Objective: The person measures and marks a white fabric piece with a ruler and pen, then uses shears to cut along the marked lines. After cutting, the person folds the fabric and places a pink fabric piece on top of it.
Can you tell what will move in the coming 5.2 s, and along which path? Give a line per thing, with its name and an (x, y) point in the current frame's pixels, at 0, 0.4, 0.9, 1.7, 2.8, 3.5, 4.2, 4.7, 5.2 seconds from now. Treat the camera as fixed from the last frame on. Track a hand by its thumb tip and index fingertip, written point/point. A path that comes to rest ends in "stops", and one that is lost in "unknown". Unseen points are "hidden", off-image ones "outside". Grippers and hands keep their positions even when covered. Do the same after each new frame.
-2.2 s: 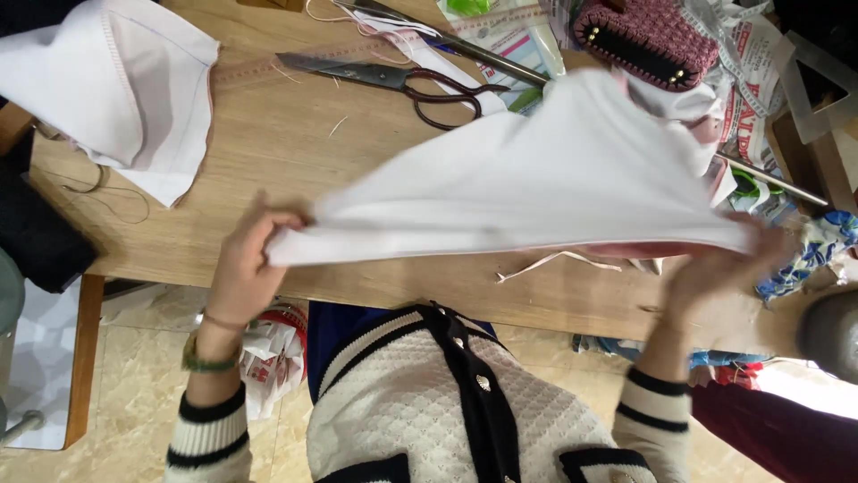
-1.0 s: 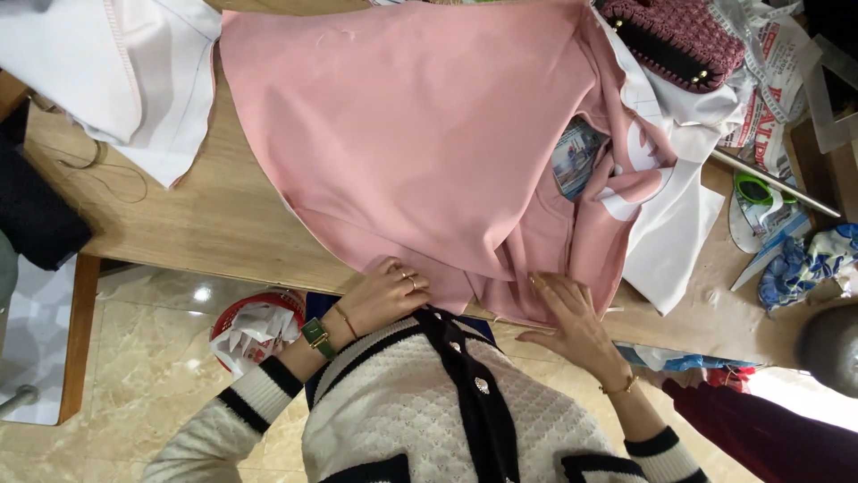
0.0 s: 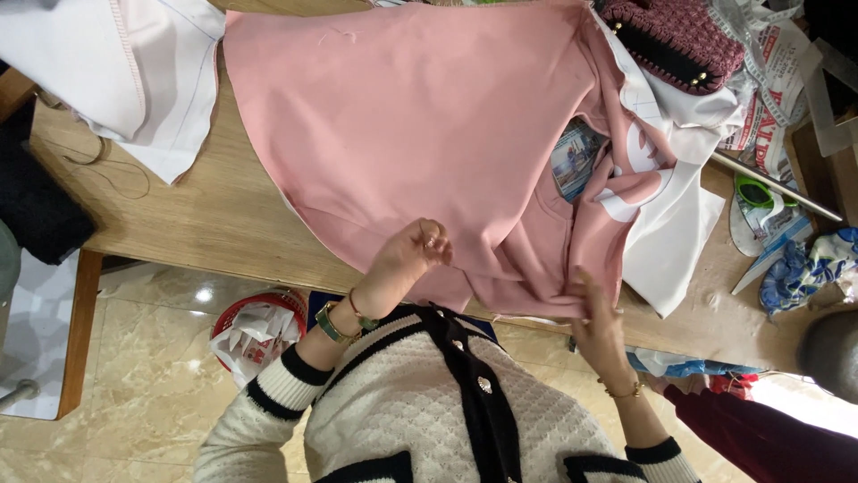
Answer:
white and pink fabric garment: (456, 154) (452, 153) (454, 156) (457, 156) (451, 137) (467, 143) (461, 141) (494, 77) (456, 206)
left hand: (433, 252)/(428, 247) (419, 249)/(427, 258) (426, 232)/(426, 228) (411, 287)/(410, 282) (266, 154)/(254, 159) (292, 223)/(262, 225) (193, 133)/(174, 122) outside (230, 208)/(194, 219)
right hand: (573, 309)/(579, 267) (615, 290)/(616, 233) (574, 289)/(572, 237) (648, 257)/(699, 215) (538, 37)/outside (566, 193)/(593, 175) (685, 166)/(753, 147) outside (602, 295)/(633, 281)

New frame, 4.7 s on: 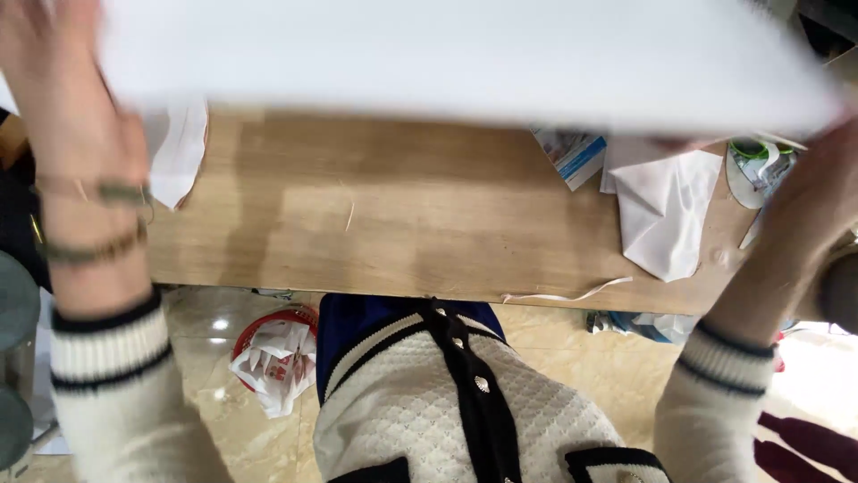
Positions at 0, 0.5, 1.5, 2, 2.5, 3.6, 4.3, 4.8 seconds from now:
white and pink fabric garment: (469, 67) (453, 200) (478, 205) (488, 205) (493, 204) (492, 190) stops
large shears with dark red handles: (321, 51) (321, 51) (321, 51) (390, 53) (384, 48) stops
long clear ruler with red markings: (270, 53) (270, 53) (270, 53) (306, 47) stops
left hand: outside (235, 231)/(202, 246) (410, 131)/(405, 110) (398, 79)/(394, 54) (437, 141)/(437, 120) (432, 152)/(427, 129) (323, 176)/(300, 155) (303, 190)/(261, 174)
right hand: (856, 125)/(845, 104) (608, 268)/(637, 250) (575, 139)/(589, 115) (579, 144)/(579, 108) (589, 152)/(588, 97) (546, 137)/(570, 104) (556, 155)/(574, 122) (558, 152)/(578, 120)

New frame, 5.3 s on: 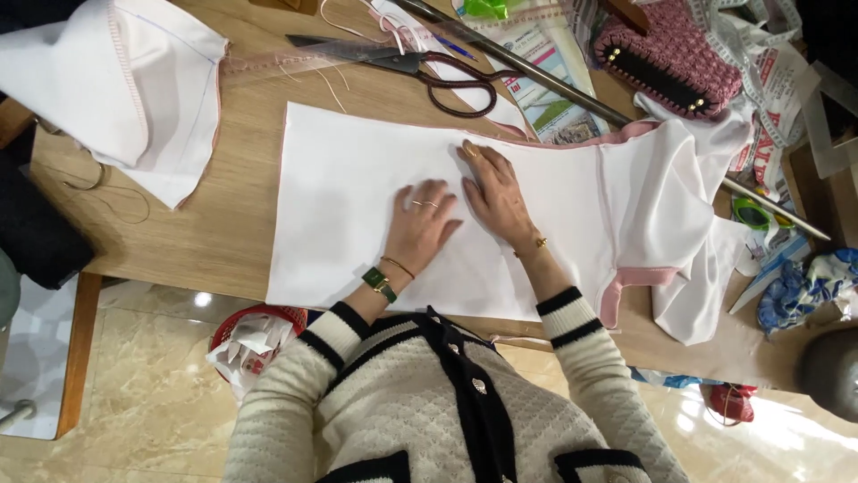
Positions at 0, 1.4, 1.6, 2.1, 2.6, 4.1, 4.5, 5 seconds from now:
blue ballpoint pen: (452, 47) (452, 47) (452, 47) (448, 44) (670, 77) (457, 253) (363, 236) (436, 194)
clear plastic set square: (824, 114) (824, 114) (824, 114) (824, 114) (824, 114) (437, 214) (372, 221) (382, 226)
left hand: (460, 219)/(454, 198) (298, 239)/(266, 211) (291, 238)/(266, 216) (284, 235)/(265, 219) (283, 234)/(268, 217) (287, 241)/(271, 222) (299, 251)/(289, 232) (299, 223)/(291, 204)
right hand: (464, 179)/(464, 147) (510, 112)/(507, 87) (492, 52)/(462, 24) (478, 34)/(455, 8) (666, 120)/(684, 73) (456, 274)/(462, 237) (351, 245)/(383, 192) (422, 228)/(446, 174)

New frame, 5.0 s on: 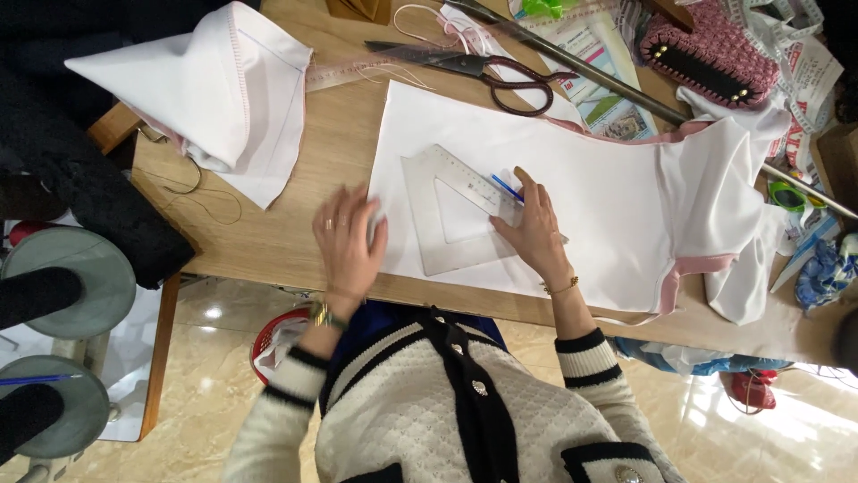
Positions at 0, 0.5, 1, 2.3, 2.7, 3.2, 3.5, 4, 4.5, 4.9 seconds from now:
long clear ruler with red markings: (395, 60) (409, 54) outside (371, 276) stops
blue ballpoint pen: (507, 188) (595, 204) (624, 189) (411, 134) (411, 132) (410, 138) (410, 140) (411, 141) (408, 144) (389, 186)
clear plastic set square: (469, 217) (549, 219) (581, 217) (578, 190) stops
left hand: (383, 219)/(378, 201) (385, 79)/(366, 59) (462, 20)/outside (374, 329)/(361, 307) (376, 312)/(364, 293) (374, 305)/(370, 282) (374, 303)/(369, 280) (391, 291)/(377, 275) (438, 254)/(398, 227) (442, 244)/(398, 223)
right hand: (493, 220)/(517, 168) (581, 239)/(601, 193) (607, 202)/(644, 163) (416, 141)/(409, 110) (417, 138)/(409, 107) (415, 141)/(406, 112) (415, 139)/(405, 110) (416, 140)/(406, 112) (413, 141)/(403, 125) (378, 194)/(379, 205)

